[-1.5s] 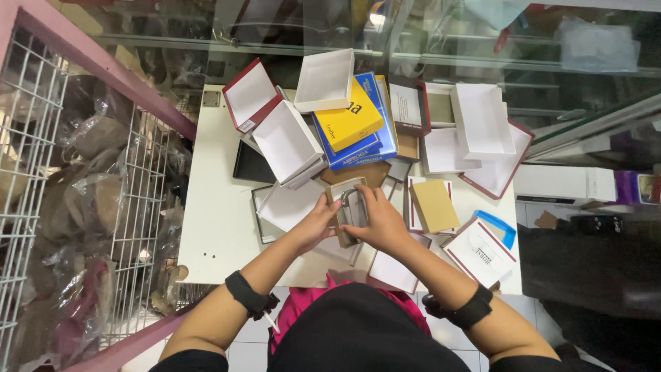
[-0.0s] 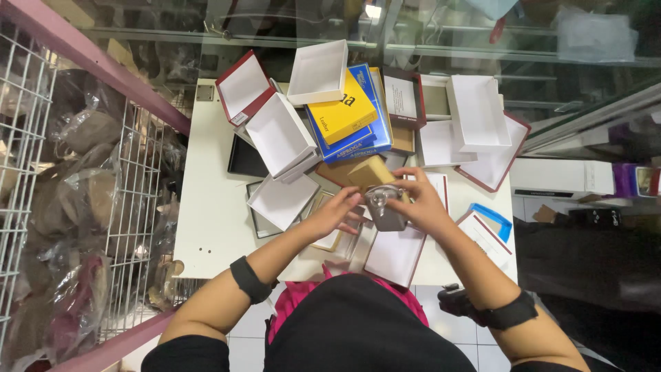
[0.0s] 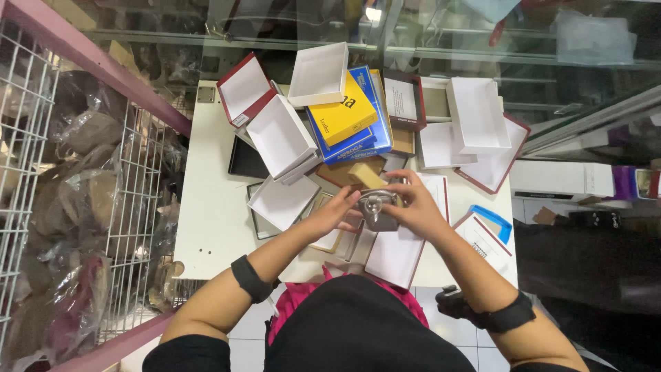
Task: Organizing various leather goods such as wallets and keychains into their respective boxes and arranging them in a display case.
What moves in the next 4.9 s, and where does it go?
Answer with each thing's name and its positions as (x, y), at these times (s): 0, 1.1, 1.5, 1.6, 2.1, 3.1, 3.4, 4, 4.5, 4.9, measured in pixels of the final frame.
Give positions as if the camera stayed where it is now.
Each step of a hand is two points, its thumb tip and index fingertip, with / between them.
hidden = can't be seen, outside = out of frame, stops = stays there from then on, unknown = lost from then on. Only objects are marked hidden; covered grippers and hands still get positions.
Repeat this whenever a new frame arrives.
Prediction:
grey leather key wallet: (378, 210) (348, 214) (318, 202) (305, 203) (294, 203) (319, 189) hidden hidden hidden hidden
gold box base: (367, 178) (344, 209) (314, 198) (300, 201) (288, 202) (320, 193) (326, 216) (361, 230) (363, 240) (364, 229)
gold Toyota box lid: (325, 225) (325, 225) (325, 225) (325, 225) (327, 225) (350, 225) (352, 211) (362, 222) (364, 230) (365, 221)
left hand: (354, 194)/(361, 191) (339, 197)/(338, 183) (309, 195)/(310, 178) (302, 199)/(298, 180) (291, 208)/(277, 183) (288, 183)/(327, 179) (316, 201)/(330, 178) (350, 211)/(340, 192) (355, 214)/(347, 197) (360, 217)/(335, 182)
right hand: (384, 206)/(382, 190) (352, 204)/(346, 188) (365, 199)/(363, 193) (351, 222)/(349, 212) (338, 252)/(330, 251) (353, 189)/(351, 190) (362, 176)/(364, 178) (374, 187)/(374, 176) (358, 204)/(361, 190) (367, 189)/(369, 179)

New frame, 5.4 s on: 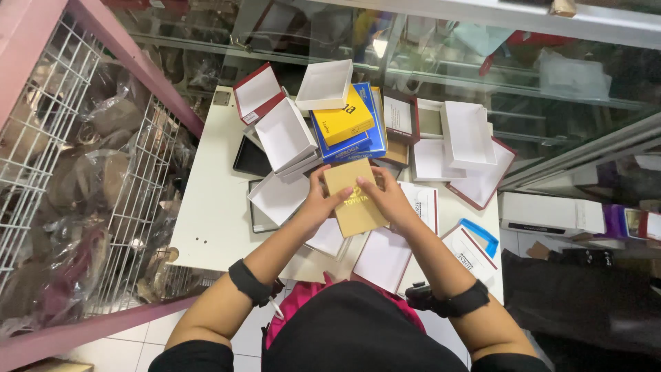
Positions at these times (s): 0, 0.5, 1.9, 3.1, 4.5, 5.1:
gold box base: (354, 199) (352, 194) (610, 308) outside outside outside
gold Toyota box lid: (355, 196) (353, 191) (641, 298) outside outside outside
left hand: (350, 193)/(329, 168) (348, 198)/(348, 182) (597, 268)/(572, 243) outside outside outside
right hand: (361, 181)/(364, 173) (361, 204)/(362, 190) outside outside outside outside

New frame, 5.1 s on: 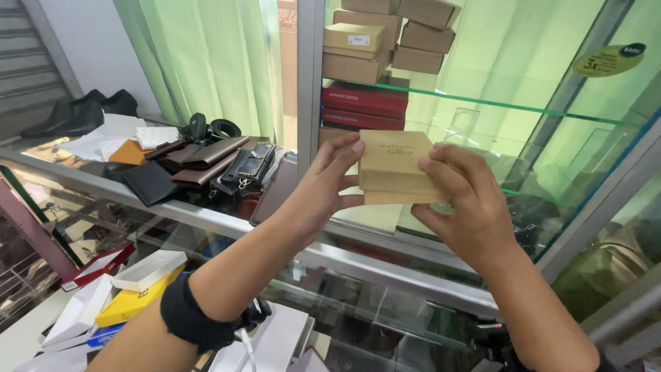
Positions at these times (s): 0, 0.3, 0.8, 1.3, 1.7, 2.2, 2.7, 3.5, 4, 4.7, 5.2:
gold box base: (401, 194) (399, 159) (401, 71) (389, 29) (387, 23) (383, 16) (382, 5) hidden hidden hidden hidden
gold Toyota box lid: (399, 162) (399, 121) (401, 35) (390, 5) (387, 1) outside outside hidden hidden hidden hidden
left hand: (355, 145)/(359, 139) (365, 113)/(366, 100) (361, 15)/(368, 17) (372, 17)/outside (375, 23)/(376, 0) (358, 16)/(364, 5) (349, 24)/outside (204, 362)/(194, 325) outside outside outside
right hand: (416, 207)/(426, 163) (410, 171)/(410, 127) (406, 85)/(418, 37) (399, 46)/outside (395, 39)/outside (395, 27)/outside (390, 30)/outside (404, 263)/(398, 249) outside outside (25, 344)/(24, 340)

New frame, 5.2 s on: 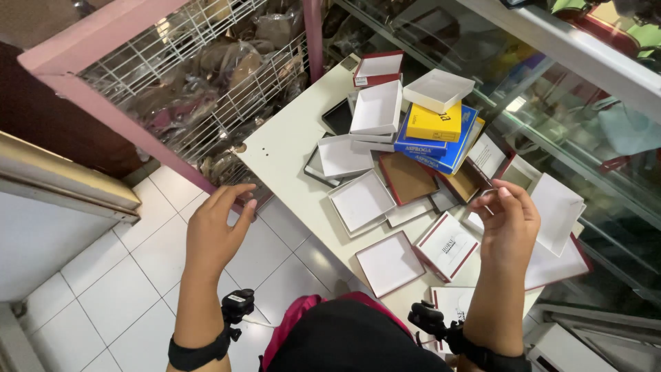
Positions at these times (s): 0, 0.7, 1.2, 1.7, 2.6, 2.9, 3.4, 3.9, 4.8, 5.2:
red box tray with brown interior: (407, 178) (407, 178) (407, 178) (405, 189) (382, 162) (380, 159) (377, 179) (383, 194) stops
left hand: (253, 203)/(251, 189) (294, 87)/(299, 78) (319, 83)/(325, 76) (323, 87)/(328, 80) (359, 117)/(382, 113) (351, 131)/(377, 110) (355, 153)/(381, 135) (366, 174)/(382, 153) stops
right hand: (506, 192)/(497, 185) (519, 200)/(517, 194) (407, 196)/(415, 181) (405, 207)/(416, 209) (389, 189)/(402, 184) (386, 186)/(398, 180) (452, 136)/(459, 131) (658, 22)/outside outside outside

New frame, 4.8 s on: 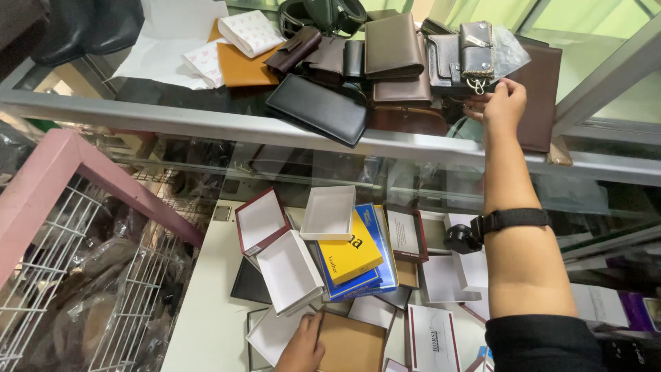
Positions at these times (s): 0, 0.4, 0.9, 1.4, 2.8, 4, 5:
red box tray with brown interior: (349, 344) (351, 343) (350, 345) (347, 346) hidden outside outside
black zip wallet with snap tab: (450, 62) (450, 62) (453, 72) (492, 43) outside outside outside
clear plastic sleeve: (508, 52) (499, 49) (506, 48) (543, 21) (288, 361) outside outside
leather key pouch with chain: (476, 50) (476, 50) (460, 51) (432, 72) hidden hidden hidden
left hand: (320, 344)/(319, 309) (320, 344)/(321, 308) (319, 343)/(318, 310) (317, 344)/(321, 310) (277, 369)/(299, 356) outside outside
right hand: (498, 84)/(502, 77) (492, 76)/(494, 76) (482, 70)/(480, 76) (515, 55)/(524, 50) outside/(345, 368) outside/(391, 370) outside

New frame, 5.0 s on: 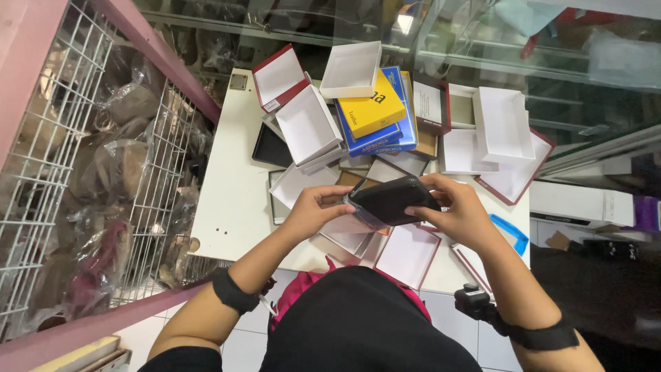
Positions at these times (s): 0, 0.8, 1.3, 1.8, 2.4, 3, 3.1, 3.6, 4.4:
black zip wallet with snap tab: (393, 200) (392, 208) (393, 194) (368, 207) (377, 206) (373, 202) stops
clear plastic sleeve: (351, 220) (356, 217) (357, 228) (359, 230) (367, 234) (361, 230) (358, 226) (360, 230) (357, 234)
left hand: (350, 210)/(354, 190) (360, 224)/(363, 200) (366, 227)/(368, 201) (363, 221)/(364, 197) (353, 213)/(357, 204) (370, 218)/(353, 178) (369, 216)/(353, 173) (369, 226)/(366, 193) (362, 231)/(362, 195)
right hand: (410, 213)/(414, 187) (413, 223)/(411, 195) (408, 201)/(410, 163) (377, 201)/(366, 174) (385, 187)/(375, 167) (386, 184)/(379, 166) (388, 184)/(380, 165) (386, 192)/(380, 170) (383, 198)/(381, 187)

